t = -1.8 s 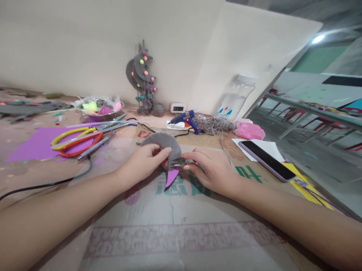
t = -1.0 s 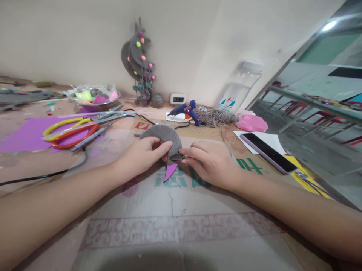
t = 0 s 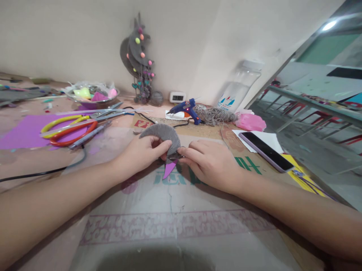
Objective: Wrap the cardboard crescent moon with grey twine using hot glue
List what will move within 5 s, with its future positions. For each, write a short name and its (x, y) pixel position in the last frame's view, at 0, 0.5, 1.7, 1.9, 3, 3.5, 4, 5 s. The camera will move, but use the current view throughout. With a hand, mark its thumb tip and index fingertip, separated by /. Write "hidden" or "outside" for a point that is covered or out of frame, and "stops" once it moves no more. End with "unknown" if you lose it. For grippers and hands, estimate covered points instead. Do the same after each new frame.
twine-wrapped purple crescent moon: (169, 137) (170, 138) (169, 132) (170, 133) (169, 130) (166, 149) (165, 127) (160, 118)
small pink craft knife: (176, 157) (175, 158) (191, 138) stops
left hand: (173, 141)/(164, 158) (173, 143)/(165, 159) (171, 133)/(168, 148) (175, 141)/(170, 152) (173, 136)/(171, 146) (179, 152)/(170, 156) (176, 144)/(172, 157) (165, 128)/(162, 143)
right hand: (182, 159)/(181, 153) (184, 160)/(181, 155) (181, 152)/(178, 151) (183, 149)/(182, 152) (181, 150)/(180, 155) (191, 147)/(192, 148) (181, 159)/(180, 157) (191, 115)/(191, 111)

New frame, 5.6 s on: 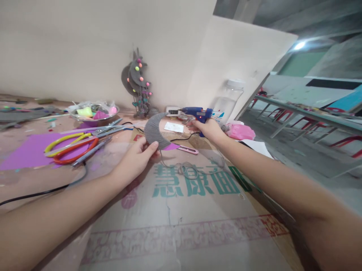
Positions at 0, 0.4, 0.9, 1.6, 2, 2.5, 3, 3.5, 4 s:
blue hot glue gun: (197, 114) (202, 146) (195, 160) (194, 162) (195, 161) (196, 159) (197, 157) (197, 154) (196, 150)
right hand: (193, 121)/(189, 123) (193, 151)/(196, 152) (185, 169)/(193, 165) (185, 171)/(193, 164) (185, 170)/(192, 163) (186, 168)/(195, 163) (188, 165)/(193, 160) (189, 160)/(198, 159) (191, 155)/(193, 153)

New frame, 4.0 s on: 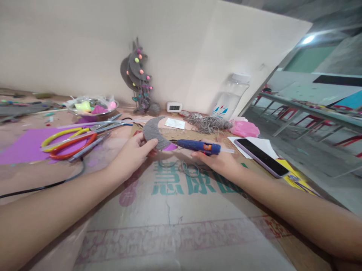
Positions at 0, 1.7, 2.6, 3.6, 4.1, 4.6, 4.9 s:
twine-wrapped purple crescent moon: (152, 132) (157, 137) (161, 139) (163, 141) (165, 141) (163, 142) (165, 144)
blue hot glue gun: (198, 147) (187, 117) stops
left hand: (161, 139)/(159, 143) (159, 139)/(159, 131) (167, 157)/(166, 150) (170, 156)/(163, 153) (169, 153)/(164, 149) (170, 155)/(165, 147) (170, 157)/(164, 150)
right hand: (192, 152)/(195, 150) (175, 174)/(174, 162) (180, 156)/(175, 156) (187, 145)/(180, 132) (180, 155)/(181, 161) stops

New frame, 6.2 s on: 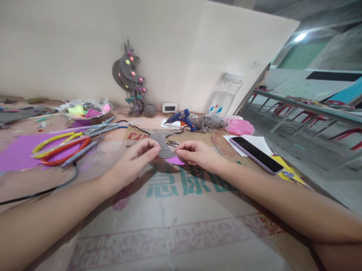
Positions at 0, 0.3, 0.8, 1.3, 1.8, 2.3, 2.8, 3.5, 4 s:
twine-wrapped purple crescent moon: (162, 146) (158, 144) (151, 133) (156, 135) (168, 142) (163, 140) (156, 138) (158, 141) (158, 142)
left hand: (160, 148)/(160, 152) (151, 140)/(154, 150) (144, 135)/(152, 143) (156, 144)/(162, 148) (150, 140)/(155, 150) (158, 145)/(163, 153) (157, 144)/(158, 146) (160, 147)/(157, 151) (160, 146)/(157, 151)
right hand: (176, 152)/(175, 155) (185, 141)/(181, 138) (188, 134)/(186, 142) (174, 152)/(174, 157) (178, 148)/(176, 152) (176, 155)/(178, 166) (185, 141)/(181, 140) (183, 143)/(183, 151) (188, 142)/(187, 143)

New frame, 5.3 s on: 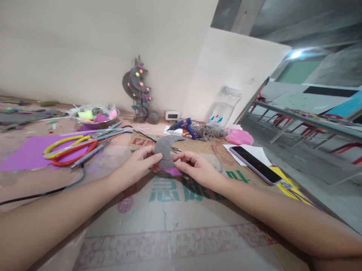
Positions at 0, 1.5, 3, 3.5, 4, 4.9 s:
twine-wrapped purple crescent moon: (164, 152) (168, 148) (169, 149) (170, 147) (170, 147) (162, 151)
left hand: (165, 156)/(165, 159) (160, 147)/(160, 143) (159, 151)/(158, 145) (160, 154)/(160, 142) (159, 149)/(162, 142) (165, 159)/(164, 152)
right hand: (175, 164)/(173, 163) (177, 159)/(176, 162) (178, 157)/(178, 159) (178, 156)/(178, 158) (178, 156)/(178, 159) (172, 166)/(171, 167)

